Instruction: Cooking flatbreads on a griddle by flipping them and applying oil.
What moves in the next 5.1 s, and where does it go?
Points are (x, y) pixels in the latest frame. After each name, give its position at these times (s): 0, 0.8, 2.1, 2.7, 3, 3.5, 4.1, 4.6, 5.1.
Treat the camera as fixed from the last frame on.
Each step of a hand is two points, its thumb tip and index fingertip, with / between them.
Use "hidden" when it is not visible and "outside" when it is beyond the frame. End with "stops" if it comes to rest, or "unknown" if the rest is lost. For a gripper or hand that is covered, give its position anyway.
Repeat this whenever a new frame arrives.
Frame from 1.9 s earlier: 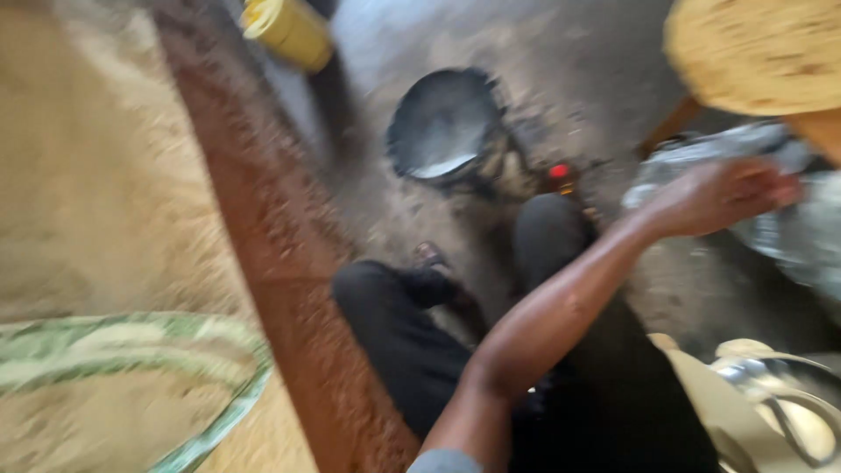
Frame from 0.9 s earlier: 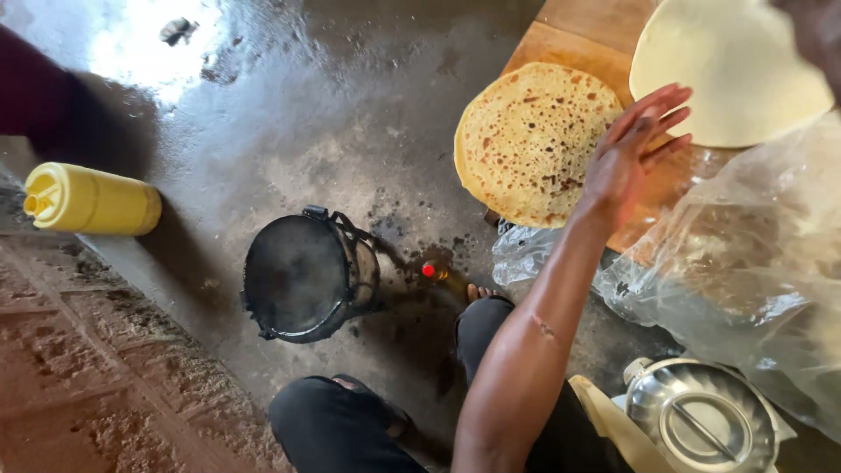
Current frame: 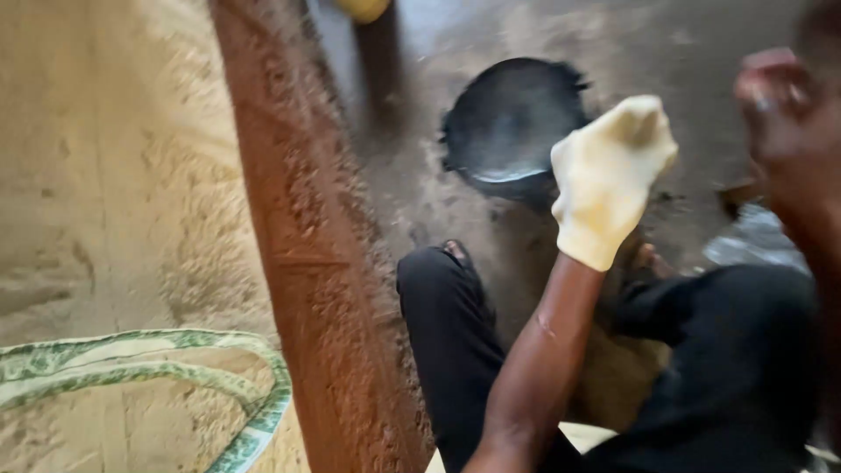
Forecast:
pale raw dough flatbread: (607, 177) (510, 114) (495, 120) (506, 108) (507, 113) (513, 110) (504, 106) stops
left hand: (655, 162)/(654, 157) (529, 114)/(508, 81) (523, 113)/(514, 93) (541, 128)/(498, 84) (546, 134)/(502, 88) (538, 101)/(504, 85) (536, 103)/(522, 77) (550, 115)/(529, 77) (541, 101)/(516, 75)
right hand: (755, 77)/(755, 73) (576, 24)/(564, 41) (566, 4)/(560, 35) outside/(545, 15) outside/(537, 11) (558, 6)/(537, 14) (555, 14)/(544, 39) (559, 18)/(548, 44) (561, 12)/(551, 40)

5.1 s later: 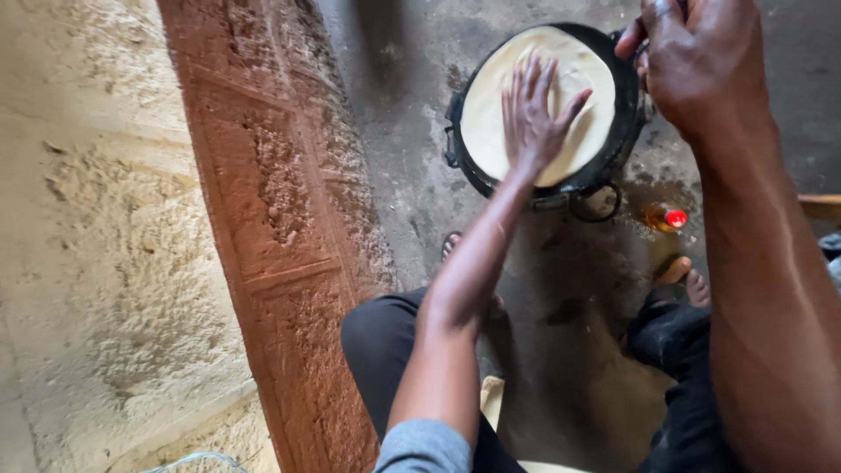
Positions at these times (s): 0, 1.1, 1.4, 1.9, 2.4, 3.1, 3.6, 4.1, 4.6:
pale raw dough flatbread: (539, 106) (553, 145) stops
browned spotted flatbread: hidden outside outside outside outside outside (624, 92) (589, 96) (591, 125)
metal spoon: hidden outside outside outside outside outside outside (644, 65) (639, 55)
left hand: (587, 99)/(557, 58) (654, 130)/(649, 68) outside outside outside outside (543, 124)/(535, 109) (504, 144)/(511, 130) (523, 145)/(505, 135)
right hand: (648, 1)/(627, 44) (690, 10)/outside outside outside outside outside (690, 59)/(706, 55) (671, 92)/(643, 81) (653, 95)/(664, 59)

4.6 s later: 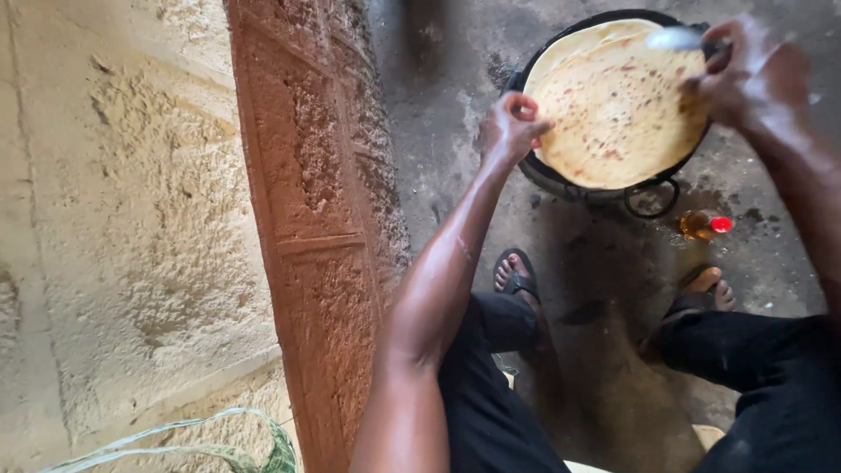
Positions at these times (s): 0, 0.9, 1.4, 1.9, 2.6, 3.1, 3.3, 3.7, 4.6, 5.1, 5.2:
pale raw dough flatbread: (585, 42) hidden hidden hidden hidden (601, 59) (574, 99) (582, 101) (607, 101) (613, 96) (614, 95)
browned spotted flatbread: (618, 112) (606, 96) (610, 108) (582, 98) (593, 101) (575, 110) (544, 146) (540, 150) (565, 125) (576, 113) (577, 115)
metal spoon: (681, 39) (672, 45) (695, 28) (709, 63) (735, 55) (644, 77) hidden hidden hidden hidden hidden
oil bottle with red cap: (703, 226) (703, 226) (703, 226) (703, 226) (703, 226) (703, 226) (703, 226) (703, 226) (776, 95) (740, 119) (744, 118)
left hand: (554, 119)/(536, 107) (528, 106)/(515, 84) (618, 136)/(623, 81) (642, 109)/(641, 60) (644, 105)/(635, 57) (571, 71)/(572, 73) (558, 96)/(559, 93) (565, 90)/(564, 87) (591, 88)/(599, 75) (598, 84)/(597, 63) (597, 87)/(601, 64)
right hand: (688, 81)/(705, 45) (673, 74)/(691, 65) (711, 57)/(701, 71) (755, 69)/(746, 63) (803, 35)/(770, 51) (688, 62)/(664, 71) (787, 104)/(776, 68) (699, 239)/(727, 209) (751, 134)/(804, 105) (743, 153)/(808, 102) (740, 155)/(809, 113)

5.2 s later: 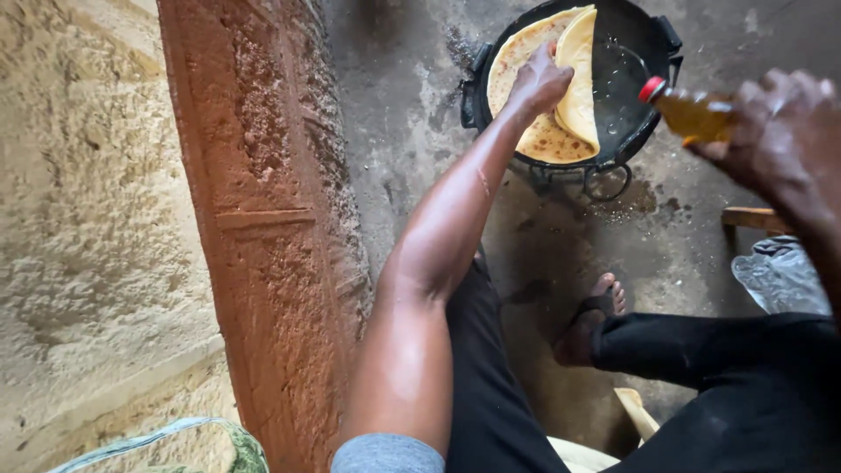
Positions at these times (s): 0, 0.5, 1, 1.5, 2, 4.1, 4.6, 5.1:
browned spotted flatbread: (535, 102) (569, 85) (560, 91) (555, 81) (556, 85) (563, 71) (579, 78) (559, 69)
oil bottle with red cap: (696, 113) (711, 39) (804, 15) (796, 41) (765, 41) (637, 189) stops
left hand: (563, 73)/(565, 52) (617, 79)/(615, 46) (613, 103)/(617, 50) (605, 76)/(586, 33) (612, 89)/(606, 43) (624, 59)/(607, 19) (631, 79)/(634, 35) (614, 73)/(620, 29)
right hand: (681, 149)/(737, 115) (656, 84)/(725, 45) (699, 54)/(779, 9) (703, 70)/(774, 26) (677, 73)/(728, 22) (773, 42)/(751, 20) (708, 18)/(682, 26) (715, 5)/(688, 24)

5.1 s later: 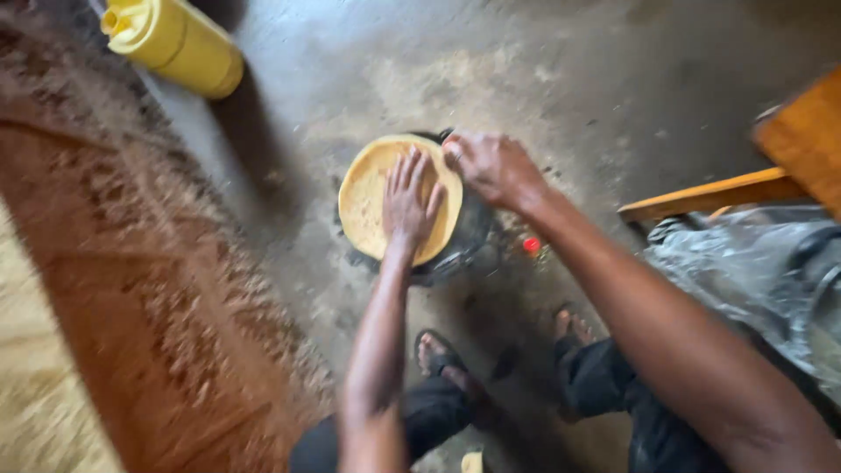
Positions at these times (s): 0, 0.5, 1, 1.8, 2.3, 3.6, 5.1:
browned spotted flatbread: (399, 200) (396, 202) (418, 201) (415, 199) (420, 200) (415, 198) (410, 193)
metal spoon: (450, 157) (457, 152) (465, 147) (474, 152) (477, 158) (472, 146) (472, 154)
left hand: (442, 184)/(426, 154) (425, 170)/(402, 147) (440, 179)/(413, 153) (450, 185)/(431, 156) (415, 173)/(397, 162) (443, 175)/(418, 148) (459, 191)/(442, 154)
right hand: (451, 142)/(451, 151) (465, 137)/(467, 154) (468, 132)/(466, 145) (482, 124)/(476, 143) (495, 129)/(480, 145) (484, 100)/(474, 124) (482, 108)/(475, 134)

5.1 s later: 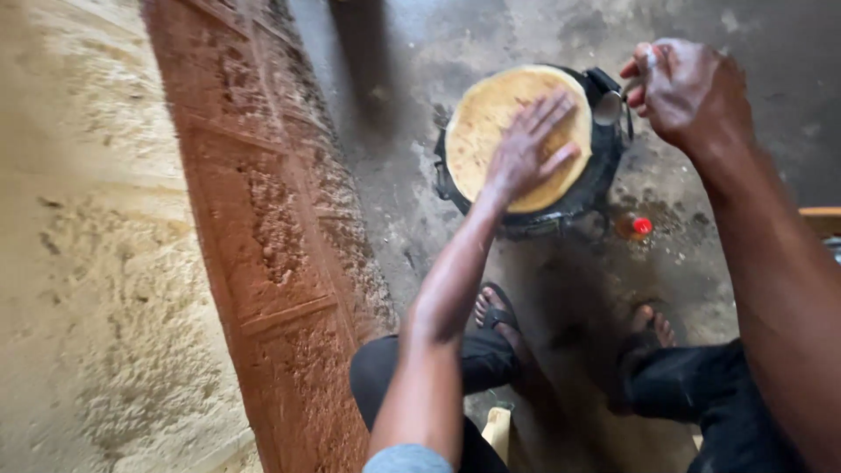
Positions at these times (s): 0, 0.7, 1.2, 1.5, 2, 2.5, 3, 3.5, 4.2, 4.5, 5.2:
pale raw dough flatbread: hidden hidden hidden hidden (509, 149) (563, 139) (539, 143) (529, 129) (567, 179) (567, 179) hidden
browned spotted flatbread: (519, 139) (530, 146) (533, 144) (531, 152) (479, 168) (510, 146) (467, 146) (391, 172) (517, 135) (520, 130) (524, 132)
metal spoon: (614, 105) (620, 101) (625, 99) (602, 107) (559, 121) (615, 126) hidden hidden (608, 138) (610, 127) (627, 98)
left hand: (576, 148)/(570, 101) (578, 144)/(566, 101) (530, 111)/(495, 107) (475, 127)/(486, 124) (473, 140)/(486, 142) (535, 144)/(522, 133) (460, 135)/(451, 111) (381, 157)/(375, 120) (529, 182)/(545, 155) (544, 176)/(556, 151) (569, 164)/(565, 133)
right hand: (646, 47)/(626, 80) (656, 47)/(632, 84) (664, 56)/(639, 88) (613, 85)/(586, 99) (597, 74)/(576, 101) (649, 94)/(636, 107) (575, 146)/(591, 137) (597, 172)/(577, 165) (641, 132)/(642, 133) (645, 126)/(646, 128) (660, 91)/(664, 98)

